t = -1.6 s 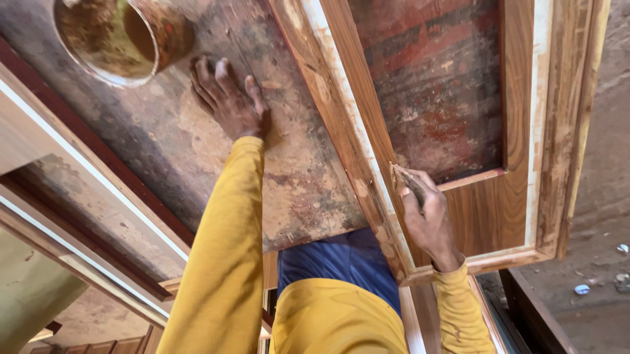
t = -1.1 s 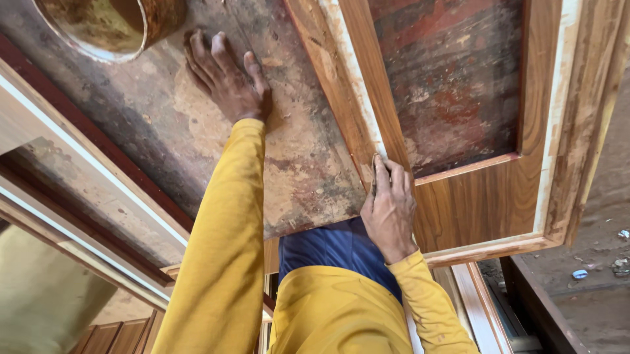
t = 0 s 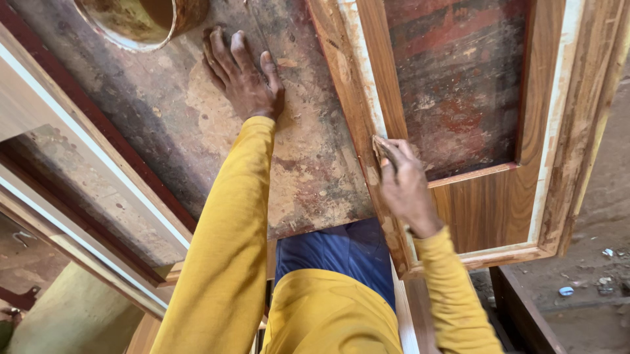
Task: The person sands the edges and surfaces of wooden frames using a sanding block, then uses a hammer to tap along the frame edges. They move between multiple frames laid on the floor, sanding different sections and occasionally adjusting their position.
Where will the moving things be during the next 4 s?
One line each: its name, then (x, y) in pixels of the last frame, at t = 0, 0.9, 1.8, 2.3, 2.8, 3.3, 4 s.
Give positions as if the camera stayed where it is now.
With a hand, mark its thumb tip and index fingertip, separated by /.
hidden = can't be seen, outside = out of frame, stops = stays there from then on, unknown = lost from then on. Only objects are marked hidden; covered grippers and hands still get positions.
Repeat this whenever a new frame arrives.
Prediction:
small flat putty-stained metal scraper: (386, 152) (457, 222) (425, 243) (416, 244) (405, 241) (408, 231) (397, 221)
left hand: (261, 54)/(239, 35) (254, 46)/(230, 26) stops
right hand: (386, 165)/(376, 143) (456, 227)/(450, 212) (429, 246)/(422, 228) (417, 254)/(417, 234) (403, 249)/(409, 226) (409, 241)/(415, 217) (396, 232)/(402, 203)

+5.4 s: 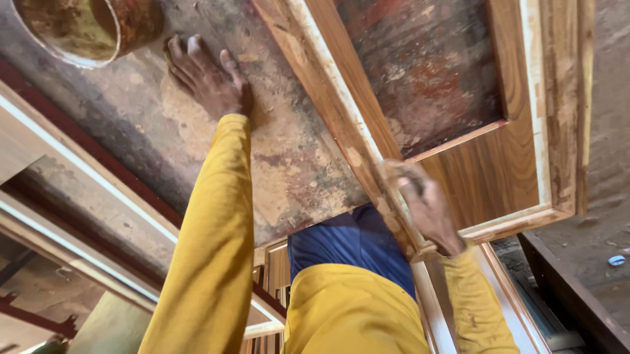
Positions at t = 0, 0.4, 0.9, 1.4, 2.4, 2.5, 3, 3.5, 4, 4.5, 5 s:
small flat putty-stained metal scraper: (404, 177) (397, 188) (380, 175) (390, 197) (494, 287) (474, 285) (416, 318) outside (443, 340) (496, 327) (501, 331)
left hand: (221, 47)/(193, 31) (227, 51)/(188, 37) (283, 172)/(277, 163) (328, 205)/(326, 185) (350, 234)/(350, 224) (354, 244)/(354, 236) (410, 334)/(410, 322) outside (441, 351)/(437, 344) (497, 338)/(492, 344) (502, 343)/(497, 345)
right hand: (403, 174)/(393, 161) (415, 205)/(386, 169) (399, 186)/(369, 159) (402, 195)/(380, 181) (495, 289)/(488, 280) (479, 289)/(475, 280) (421, 327)/(424, 310) outside (588, 281)/(584, 264) (589, 234)/(575, 217) (591, 244)/(571, 223)

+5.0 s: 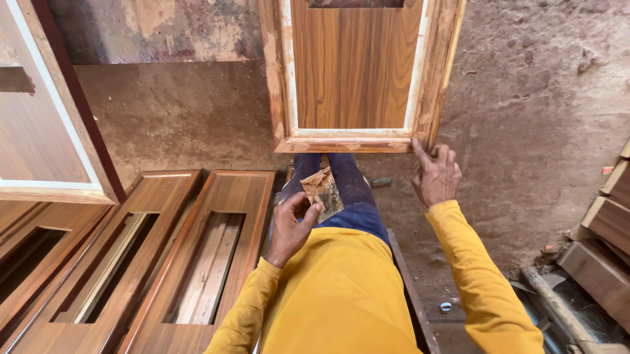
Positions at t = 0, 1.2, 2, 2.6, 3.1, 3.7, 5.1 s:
small flat putty-stained metal scraper: (322, 193) (324, 199) (407, 204) (437, 209) (479, 193) (593, 72) hidden
left hand: (318, 204)/(313, 208) (319, 211)/(315, 215) (391, 207)/(397, 200) (434, 223)/(434, 213) (476, 208)/(477, 199) (581, 86)/(584, 81) unknown
right hand: (424, 168)/(417, 141) (448, 175)/(429, 161) unknown

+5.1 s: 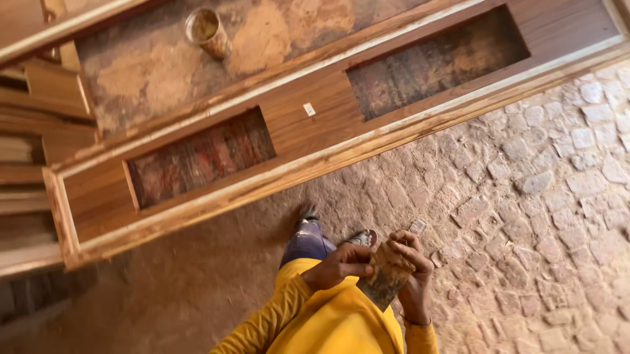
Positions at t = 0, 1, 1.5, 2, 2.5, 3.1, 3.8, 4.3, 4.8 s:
small flat putty-stained metal scraper: (386, 275) (333, 203) (310, 183) (336, 172) (327, 163) (324, 153) (320, 151) (323, 162) (314, 160)
left hand: (370, 270)/(377, 267) (322, 208)/(324, 215) (301, 185)/(306, 192) (297, 193)/(298, 197) (252, 202)/(261, 211) stops
right hand: (387, 258)/(391, 242) (360, 191)/(358, 180) (325, 189)/(322, 182) (335, 177)/(331, 170) (335, 174)/(318, 159) (331, 161)/(317, 148) (327, 153)/(314, 149) (332, 168)/(317, 157) (323, 171)/(308, 159)

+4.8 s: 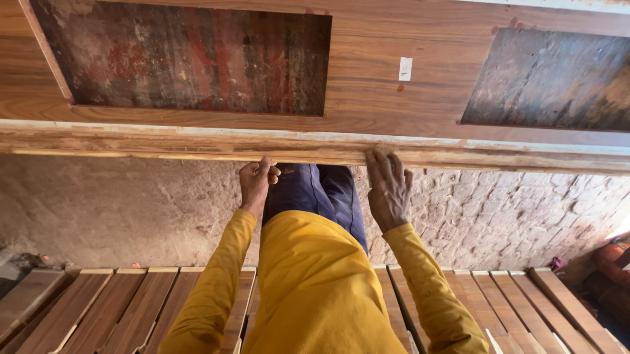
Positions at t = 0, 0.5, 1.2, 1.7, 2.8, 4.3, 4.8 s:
small flat putty-stained metal scraper: (376, 158) (384, 152) (406, 224) (395, 169) (380, 155) (376, 164) (430, 213)
left hand: (267, 159)/(273, 169) (267, 158)/(273, 168) (319, 178)/(310, 164) (346, 195)/(341, 184) (299, 159)/(310, 169) (299, 160)/(306, 171) (370, 195)/(358, 162)
right hand: (381, 179)/(370, 154) (387, 159)/(376, 142) (412, 234)/(409, 219) (404, 180)/(395, 160) (389, 159)/(376, 144) (385, 169)/(367, 157) (430, 222)/(431, 204)

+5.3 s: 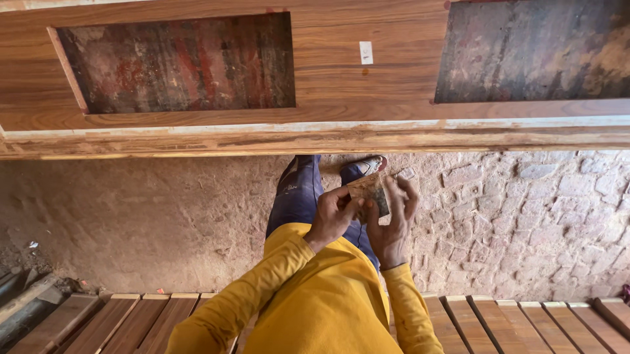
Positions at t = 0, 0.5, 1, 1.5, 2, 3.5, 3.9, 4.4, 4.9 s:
small flat putty-stained metal scraper: (369, 195) (352, 188) (315, 180) (311, 174) (300, 173) (293, 165) (305, 176) (396, 224) (441, 209)
left hand: (363, 201)/(368, 198) (348, 195)/(344, 195) (313, 182)/(314, 179) (308, 175)/(309, 175) (298, 174)/(299, 171) (289, 167)/(292, 164) (301, 180)/(303, 178) (390, 230)/(387, 225) (437, 219)/(436, 208)
right hand: (372, 202)/(387, 180) (351, 198)/(349, 179) (353, 157)/(368, 124) (371, 153)/(369, 128) (378, 148)/(379, 127) (336, 162)/(352, 136) (350, 162)/(360, 144) (432, 237)/(420, 217) (440, 223)/(438, 211)

